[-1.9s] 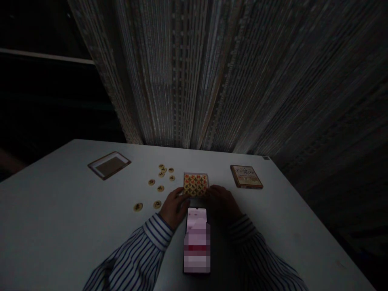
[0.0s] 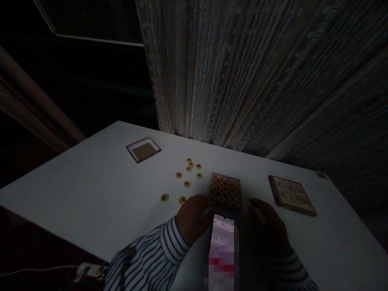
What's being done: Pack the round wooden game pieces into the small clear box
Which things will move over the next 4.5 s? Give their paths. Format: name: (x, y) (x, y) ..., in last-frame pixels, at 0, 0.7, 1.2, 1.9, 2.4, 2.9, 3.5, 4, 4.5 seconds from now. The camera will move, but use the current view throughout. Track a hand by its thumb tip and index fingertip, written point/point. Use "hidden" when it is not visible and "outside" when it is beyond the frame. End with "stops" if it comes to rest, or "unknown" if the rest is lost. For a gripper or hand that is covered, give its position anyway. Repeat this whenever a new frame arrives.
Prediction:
round wooden game piece: (187, 184) hidden hidden (192, 182) (203, 180) (218, 186) hidden hidden hidden
left hand: (212, 210)/(216, 206) (193, 180)/(193, 174) (190, 188)/(189, 184) (195, 185)/(195, 180) (210, 184)/(205, 178) (225, 190)/(221, 183) (222, 186)/(224, 186) (221, 187)/(221, 185) (222, 187)/(220, 185)
right hand: (251, 209)/(249, 201) (241, 190)/(236, 187) (229, 186)/(225, 187) (229, 188)/(225, 188) (233, 189)/(229, 188) (234, 191)/(230, 188) (226, 196)/(221, 187) (224, 195)/(220, 189) (224, 193)/(221, 188)

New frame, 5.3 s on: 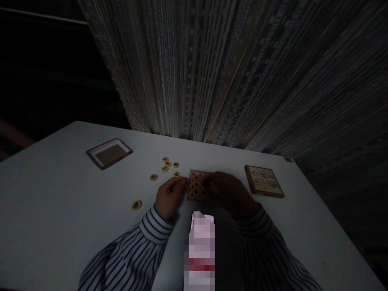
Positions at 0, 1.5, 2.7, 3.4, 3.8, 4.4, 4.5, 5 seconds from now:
left hand: (188, 180)/(187, 181) (188, 184)/(188, 182) (188, 185)/(189, 183) (188, 186)/(189, 183) (188, 185)/(189, 184) (188, 186)/(189, 184) (188, 187)/(189, 186) (189, 189)/(189, 188)
right hand: (206, 186)/(205, 182) (217, 191)/(215, 187) (217, 191)/(214, 188) (218, 191)/(215, 189) (218, 191)/(215, 189) (219, 188)/(216, 187) (219, 186)/(217, 186) (221, 176)/(216, 177)

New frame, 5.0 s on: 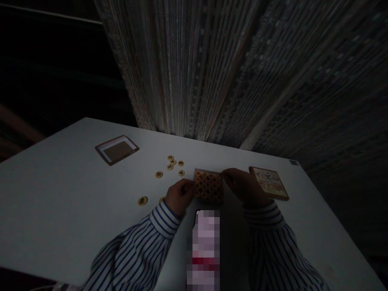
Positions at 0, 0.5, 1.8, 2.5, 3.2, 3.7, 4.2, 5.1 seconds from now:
round wooden game piece: (173, 162) (173, 162) hidden hidden (180, 152) (193, 156) (198, 159) hidden
left hand: (194, 188)/(194, 187) (196, 191)/(197, 190) (176, 161)/(173, 161) (176, 162)/(174, 163) (182, 156)/(184, 151) (194, 161)/(198, 155) (201, 165)/(201, 159) (205, 165)/(208, 164)
right hand: (226, 176)/(221, 177) (228, 174)/(224, 171) (210, 156)/(207, 154) (213, 157)/(209, 154) (214, 160)/(210, 156) (219, 165)/(214, 159) (219, 168)/(213, 162) (215, 172)/(209, 166)

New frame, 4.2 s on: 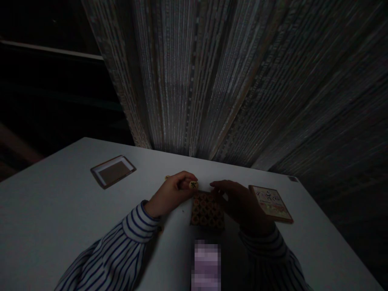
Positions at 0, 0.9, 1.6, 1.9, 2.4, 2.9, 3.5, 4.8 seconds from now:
left hand: (197, 191)/(197, 183) (201, 190)/(205, 188) (202, 192)/(204, 191) (202, 192)/(204, 192) (202, 192)/(203, 192) (199, 191)/(200, 186) (197, 191)/(198, 186) (194, 196)/(193, 185)
right hand: (216, 193)/(210, 186) (212, 197)/(206, 191) (206, 198)/(204, 194) (205, 198)/(202, 192) (205, 200)/(202, 193) (209, 201)/(208, 196) (217, 197)/(213, 191) (219, 205)/(217, 202)

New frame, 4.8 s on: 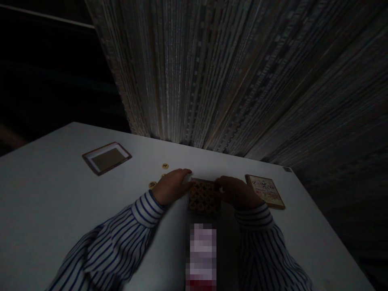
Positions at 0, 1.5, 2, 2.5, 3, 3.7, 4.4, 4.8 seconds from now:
left hand: (193, 183)/(191, 173) (191, 185)/(191, 177) (191, 187)/(191, 178) (191, 188)/(191, 179) (191, 188)/(190, 179) (187, 179)/(190, 176) (178, 164)/(179, 168) (172, 161)/(173, 165)
right hand: (217, 192)/(215, 189) (217, 194)/(213, 192) (218, 192)/(214, 191) (219, 192)/(214, 191) (219, 192)/(213, 191) (221, 181)/(218, 182) (220, 174)/(217, 174) (219, 174)/(217, 175)

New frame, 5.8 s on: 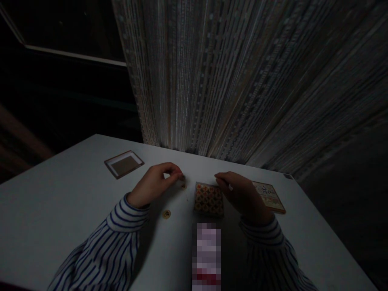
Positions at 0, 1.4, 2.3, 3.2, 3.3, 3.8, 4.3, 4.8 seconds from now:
round wooden game piece: (167, 214) (165, 213) (168, 210) (178, 208) (178, 206) (191, 186) (190, 189) hidden
left hand: (182, 173)/(181, 176) (168, 217)/(173, 204) (168, 214)/(172, 203) (182, 211)/(182, 203) (184, 209)/(183, 203) (199, 191)/(193, 185) (197, 190)/(192, 187) (198, 190)/(194, 190)
right hand: (218, 181)/(213, 179) (202, 193)/(199, 191) (204, 194)/(200, 190) (210, 191)/(205, 189) (211, 191)/(206, 188) (213, 189)/(209, 189) (214, 186)/(210, 184) (210, 188)/(207, 188)

